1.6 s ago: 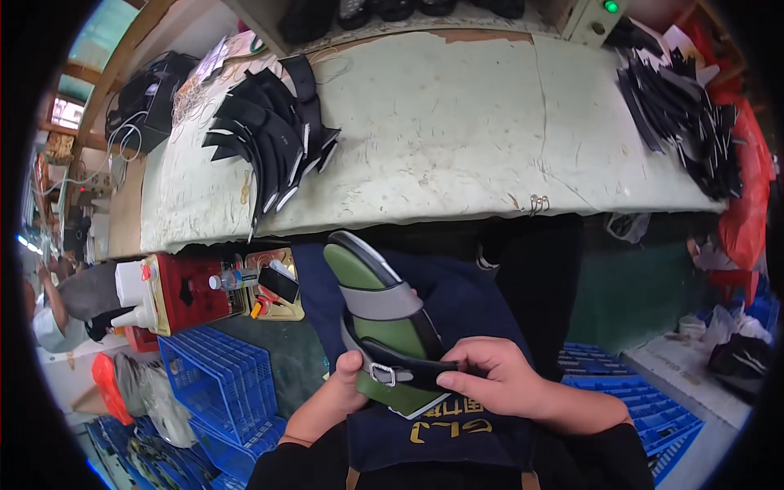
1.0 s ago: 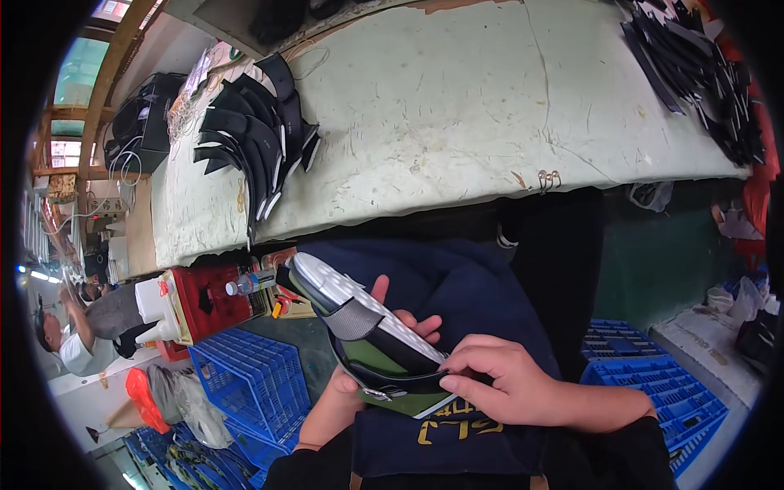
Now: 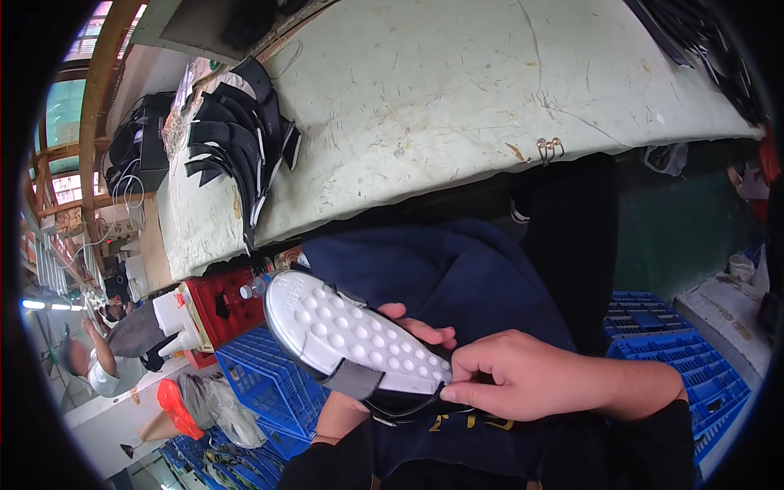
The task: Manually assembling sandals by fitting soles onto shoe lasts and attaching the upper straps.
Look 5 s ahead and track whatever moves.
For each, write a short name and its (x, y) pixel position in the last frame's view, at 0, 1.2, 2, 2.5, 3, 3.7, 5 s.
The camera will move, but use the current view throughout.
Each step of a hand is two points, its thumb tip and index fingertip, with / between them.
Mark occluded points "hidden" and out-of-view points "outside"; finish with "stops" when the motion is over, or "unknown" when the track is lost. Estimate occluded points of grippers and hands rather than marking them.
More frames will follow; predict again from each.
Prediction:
green shoe last: hidden hidden hidden hidden (428, 315) (480, 303) (466, 352)
sandal with white studded sole: (355, 337) (365, 331) (368, 345) (360, 340) (427, 290) (448, 289) (425, 303)
grey strap with buckle: (402, 407) (410, 403) (413, 408) (399, 410) (420, 397) (471, 367) (477, 365)
left hand: (359, 370)/(394, 301) (349, 394)/(406, 324) (372, 373)/(408, 330) (395, 337)/(405, 301) (441, 438)/(425, 296) (435, 351)/(484, 260) (447, 340)/(436, 269)
right hand: (449, 396)/(468, 391) (461, 414)/(465, 398) (461, 401)/(467, 357) (382, 385)/(375, 297) (491, 322)/(458, 254) (488, 335)/(518, 342) (480, 391)/(490, 396)

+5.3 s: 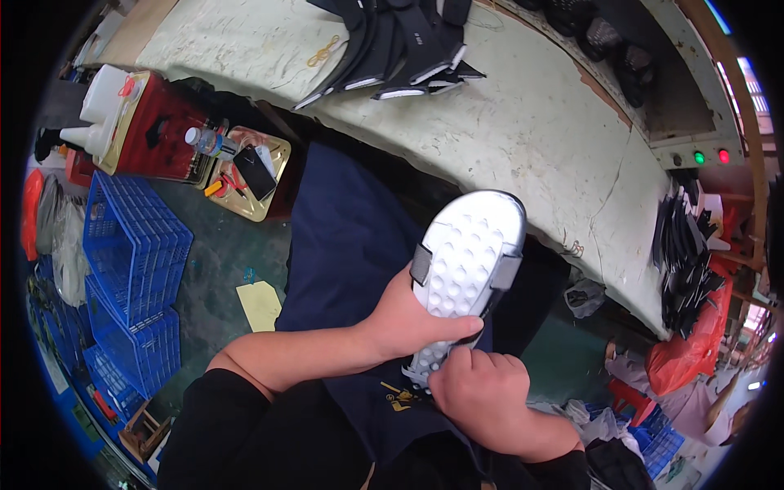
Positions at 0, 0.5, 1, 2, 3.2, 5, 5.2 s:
green shoe last: hidden hidden hidden (510, 238) (578, 157) (568, 160) (568, 160)
sandal with white studded sole: (461, 279) (425, 265) (426, 267) (465, 239) (491, 43) hidden hidden
grey strap with buckle: (472, 343) (446, 323) (450, 318) (525, 288) (504, 54) hidden hidden
black studded sole: hidden hidden hidden (614, 11) (614, 11) (599, 16) (627, 126)
left hand: (476, 320)/(467, 265) (450, 280)/(445, 253) (454, 284)/(449, 259) (442, 280)/(484, 155) outside (437, 230)/(457, 228) (499, 253)/(513, 187)
right hand: (442, 370)/(459, 378) (445, 363)/(469, 362) (431, 354)/(456, 355) (512, 359)/(529, 285) (557, 222)/(588, 215) (623, 53)/(620, 43) (680, 250)/(625, 215)

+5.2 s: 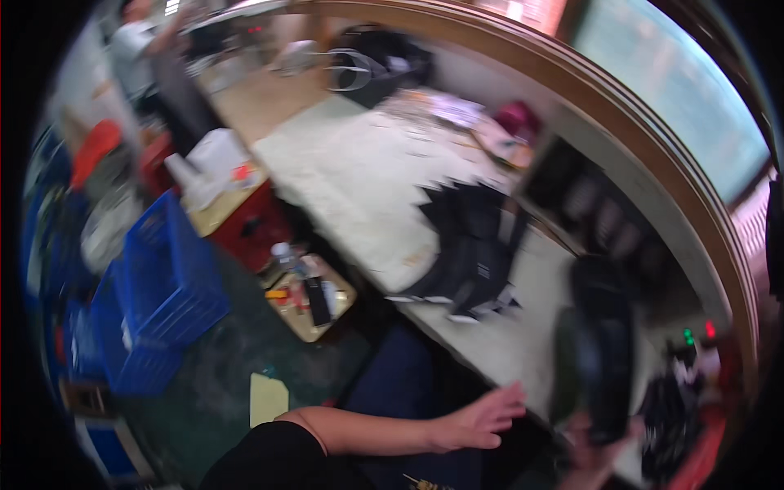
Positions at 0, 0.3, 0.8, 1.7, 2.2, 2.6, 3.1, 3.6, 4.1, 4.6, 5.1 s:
green shoe last: (566, 367) (566, 367) (539, 388) (434, 413) (389, 477) (388, 467) (450, 448) (450, 451) (406, 486) outside (429, 485)
black studded sole: (603, 349) (494, 373) (491, 385) (480, 404) (435, 442) (424, 438) (507, 427) (501, 424) (450, 445) (454, 455) (473, 469)
plain grey strap: hidden hidden hidden hidden hidden hidden (644, 396) (444, 450) (427, 485) outside outside
left hand: (498, 425)/(519, 384) (479, 391)/(479, 359) (476, 383)/(482, 367) (414, 382)/(455, 389) (408, 431)/(424, 446) (389, 435)/(423, 441) (454, 439)/(469, 430) (444, 459)/(452, 445) (390, 462)/(440, 461) (412, 465)/(456, 460) (450, 483)/(484, 465)
right hand: (639, 420)/(600, 400) (558, 418)/(600, 396) (521, 428)/(535, 414) (463, 474)/(468, 468) (438, 471)/(452, 470) (614, 467)/(616, 464) (642, 421)/(648, 417) (487, 467)/(494, 467) outside outside outside

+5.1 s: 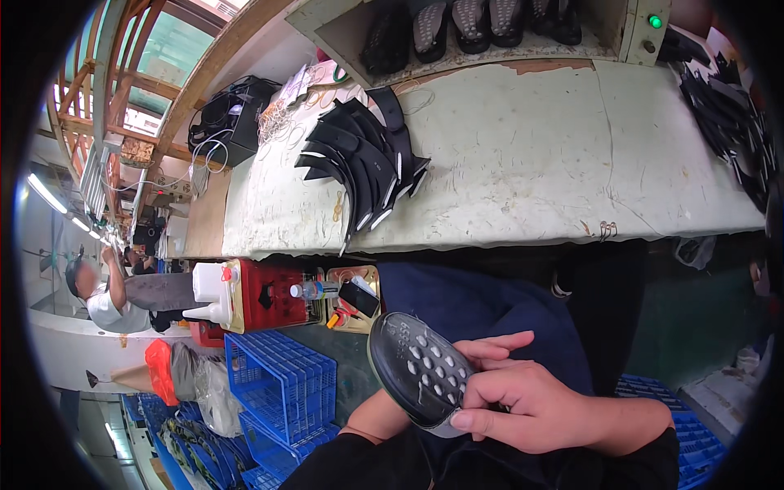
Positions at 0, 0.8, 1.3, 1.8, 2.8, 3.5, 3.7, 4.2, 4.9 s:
green shoe last: (451, 400) (481, 367) (543, 386) (538, 396) (512, 435) (498, 368) (471, 333) (458, 331) (456, 323)
black studded sole: (426, 367) (499, 303) (573, 344) (567, 317) (552, 366) (504, 336) (493, 306) (477, 302) (478, 298)
plain grey strap: (443, 428) (476, 351) (526, 328) (545, 354) (548, 416) (481, 336) (467, 303) (458, 295) (459, 290)
grey strap with buckle: hidden hidden hidden hidden hidden hidden hidden (348, 129) (400, 166)
left hand: (474, 389)/(504, 347) (457, 358)/(513, 314) (538, 342)/(561, 327) (524, 354)/(508, 349) (543, 412)/(518, 392) (486, 358)/(537, 325) (443, 350)/(497, 318) (428, 332)/(480, 319) (424, 323)/(481, 311)
right hand: (459, 421)/(471, 424) (519, 344)/(550, 315) (523, 269)/(541, 259) (544, 282)/(573, 286) (568, 390)/(586, 366) (441, 278)/(448, 258) (390, 203)/(360, 178) (388, 146)/(356, 145) (417, 122)/(395, 125)

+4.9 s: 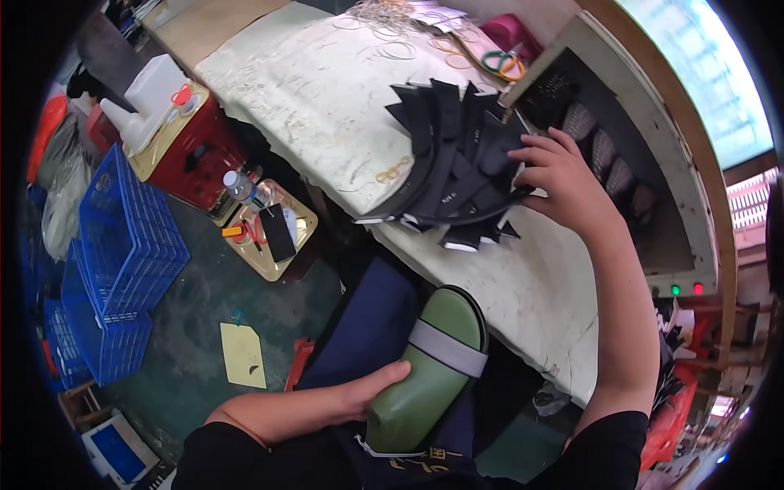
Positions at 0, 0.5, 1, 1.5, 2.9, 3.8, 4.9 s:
green shoe last: (425, 374) (453, 392) (422, 393) (416, 394) hidden (436, 422) (478, 399)
black studded sole: (462, 367) (501, 374) (452, 388) (439, 393) (415, 400) (457, 394) (459, 378)
plain grey strap: (447, 349) (471, 383) (441, 369) (429, 370) (399, 415) (444, 416) (489, 370)
grey strap with buckle: (484, 206) (426, 421) (416, 441) (415, 440) (411, 461) (423, 459) (455, 429)
left hand: (410, 364)/(440, 370) (423, 435)/(434, 390) (407, 395)/(427, 389) (406, 403)/(434, 366) (415, 419)/(437, 404) (418, 449)/(452, 388) (459, 410)/(471, 371)
right hand: (534, 197)/(523, 181) (453, 435)/(478, 429) (469, 447)/(472, 441) (457, 462)/(454, 463) (440, 468)/(424, 466) (470, 444)/(503, 388) (428, 434)/(461, 443)

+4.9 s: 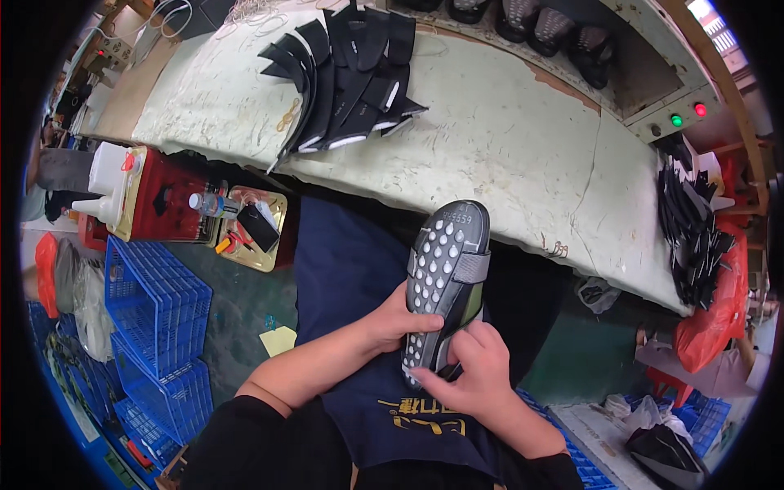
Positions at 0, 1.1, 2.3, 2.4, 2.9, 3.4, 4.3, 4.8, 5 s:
black studded sole: (439, 288) (439, 286) (465, 284) (451, 281) (437, 288) (437, 295) (440, 297) (421, 289) (421, 292)
plain grey strap: (470, 268) (473, 253) (507, 277) (486, 263) (470, 253) (471, 261) (476, 264) (450, 256) (451, 256)
grey strap with buckle: (451, 349) (503, 306) (464, 331) (460, 333) (451, 341) (451, 342) (448, 348) (443, 338) (436, 349)
left hand: (445, 325)/(456, 277) (454, 307)/(455, 273) (466, 322)/(454, 272) (464, 317)/(453, 270) (454, 307)/(444, 268) (449, 320)/(441, 272) (452, 328)/(439, 276) (438, 327)/(429, 274) (438, 327)/(425, 274)
right hand: (423, 363)/(461, 366) (524, 319)/(531, 336) (438, 358)/(453, 364) (432, 356)/(447, 359) (444, 367)/(466, 369) (438, 370)/(459, 371) (437, 372)/(458, 377) (425, 369)/(442, 366) (435, 384)/(442, 368)

